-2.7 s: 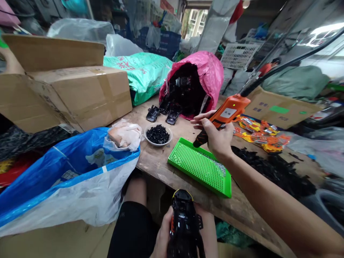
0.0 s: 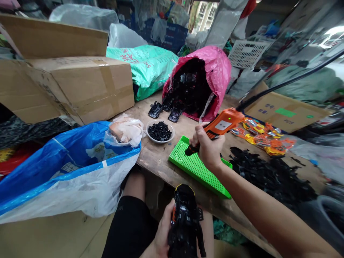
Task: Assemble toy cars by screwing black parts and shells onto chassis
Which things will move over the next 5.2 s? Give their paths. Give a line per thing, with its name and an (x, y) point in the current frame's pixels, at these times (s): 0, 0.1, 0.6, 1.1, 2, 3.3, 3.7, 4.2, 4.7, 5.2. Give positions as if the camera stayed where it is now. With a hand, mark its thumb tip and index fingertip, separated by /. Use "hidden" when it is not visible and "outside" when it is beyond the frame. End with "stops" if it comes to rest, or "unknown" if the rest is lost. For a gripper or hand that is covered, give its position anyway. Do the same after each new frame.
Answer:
orange electric screwdriver: (217, 128) (226, 129) (247, 171) (247, 188) (238, 190) (250, 161) (221, 138) (209, 134) (208, 134) (213, 133)
left hand: (176, 197)/(194, 205) (176, 198)/(196, 208) (176, 199)/(195, 208) (177, 198)/(194, 205) (177, 199)/(193, 203) (176, 200)/(197, 210) stops
right hand: (196, 125)/(200, 128) (203, 127)/(207, 130) (212, 163)/(219, 166) (209, 180)/(213, 185) (202, 185)/(206, 189) (215, 154)/(222, 159) (199, 133)/(204, 136) (191, 131)/(195, 134) (190, 131)/(195, 134) (193, 130)/(198, 133)

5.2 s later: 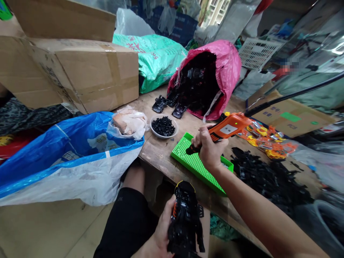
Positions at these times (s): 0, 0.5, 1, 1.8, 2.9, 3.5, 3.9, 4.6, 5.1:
orange electric screwdriver: (221, 131) (248, 160) (239, 169) (226, 171) (228, 162) (221, 135) (217, 135) (221, 135) (257, 152)
left hand: (177, 194)/(197, 209) (176, 195)/(194, 204) (176, 195)/(194, 201) (177, 196)/(192, 204) (177, 194)/(193, 203) (176, 192)/(195, 206) (177, 192)/(195, 209) (176, 192)/(195, 207) (176, 194)/(196, 205)
right hand: (201, 126)/(205, 130) (214, 149)/(220, 157) (206, 159)/(211, 164) (195, 163)/(202, 166) (195, 158)/(201, 160) (201, 130)/(205, 133) (199, 130)/(203, 133) (200, 130)/(205, 133) (220, 144)/(227, 147)

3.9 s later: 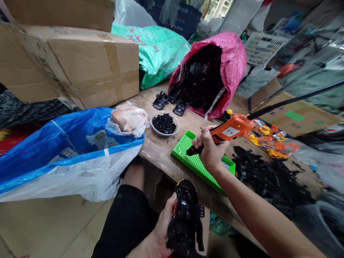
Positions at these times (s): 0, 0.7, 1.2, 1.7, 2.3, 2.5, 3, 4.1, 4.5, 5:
orange electric screwdriver: (222, 133) (226, 133) (267, 153) (263, 177) (248, 173) (247, 171) (232, 166) (218, 123) (212, 123) (210, 122)
black toy car with orange and yellow shell: (185, 217) (185, 216) (185, 217) (186, 217) (185, 218) (186, 218) (186, 210) (187, 207) stops
left hand: (177, 191)/(195, 208) (176, 191)/(195, 206) (177, 192)/(196, 204) (177, 193)/(195, 203) (177, 191)/(194, 203) (177, 191)/(193, 204) (184, 210)/(178, 191) (172, 211)/(175, 195) (175, 212)/(178, 194) unknown
right hand: (203, 128)/(206, 131) (204, 128)/(208, 131) (226, 144)/(232, 147) (224, 165)/(229, 169) (214, 165)/(218, 168) (212, 163)/(217, 166) (205, 159)/(210, 163) (199, 118)/(203, 122) (196, 118)/(199, 121) (193, 119)/(196, 122)

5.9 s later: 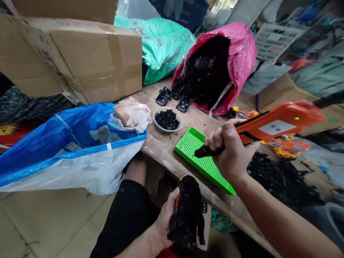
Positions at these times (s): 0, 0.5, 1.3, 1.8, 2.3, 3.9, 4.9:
orange electric screwdriver: (258, 129) (268, 183) (250, 182) (241, 181) (225, 173) (214, 123) (215, 123)
black toy car with orange and yellow shell: (187, 212) (187, 211) (187, 212) (187, 211) (187, 214) (187, 200) hidden
left hand: (178, 187)/(197, 203) (179, 187)/(193, 197) (180, 187)/(193, 198) (179, 187)/(193, 196) (179, 186)/(194, 197) (175, 187)/(184, 188) unknown
right hand: (222, 119)/(228, 128) (220, 169)/(226, 173) (209, 170)/(213, 177) (203, 171)/(208, 176) (198, 166)/(201, 170) (197, 117)/(201, 121) (197, 117)/(201, 122)

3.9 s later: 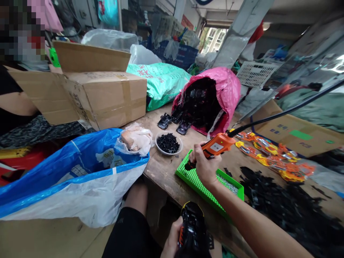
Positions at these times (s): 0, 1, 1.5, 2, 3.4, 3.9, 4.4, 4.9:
orange electric screwdriver: (211, 149) (212, 149) (210, 149) (227, 152) (272, 231) (268, 232) (264, 231) (261, 228)
black toy car with orange and yellow shell: (193, 234) hidden hidden (194, 239) (195, 248) stops
right hand: (195, 143)/(199, 146) (196, 143)/(200, 147) (195, 143)/(199, 146) (207, 145)/(209, 148) (227, 211)/(229, 219) (225, 211)/(228, 221) (222, 211)/(228, 221) (219, 211)/(224, 217)

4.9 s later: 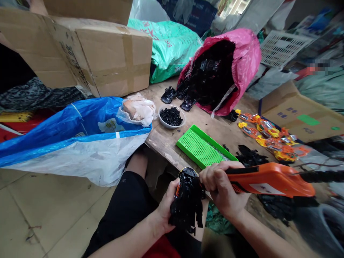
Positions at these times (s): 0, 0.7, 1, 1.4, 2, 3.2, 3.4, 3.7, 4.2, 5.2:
orange electric screwdriver: (253, 180) (254, 181) (249, 179) (244, 179) hidden (232, 121) (227, 121) (223, 123) (221, 124) (225, 123)
black toy car with orange and yellow shell: (187, 200) (187, 200) (187, 200) (187, 200) (187, 200) (184, 198) (185, 196) (185, 194) (186, 193) (186, 190)
left hand: (180, 178)/(191, 188) (181, 177)/(195, 188) (181, 178)/(194, 188) (181, 178)/(194, 189) (181, 178)/(195, 186) (179, 175)/(193, 185) (179, 176)/(187, 179) (176, 177)/(181, 179) (179, 177)/(184, 182) (175, 178)/(177, 182)
right hand: (215, 168)/(219, 173) (215, 169)/(219, 174) (213, 169)/(216, 174) (208, 170)/(211, 174) unknown

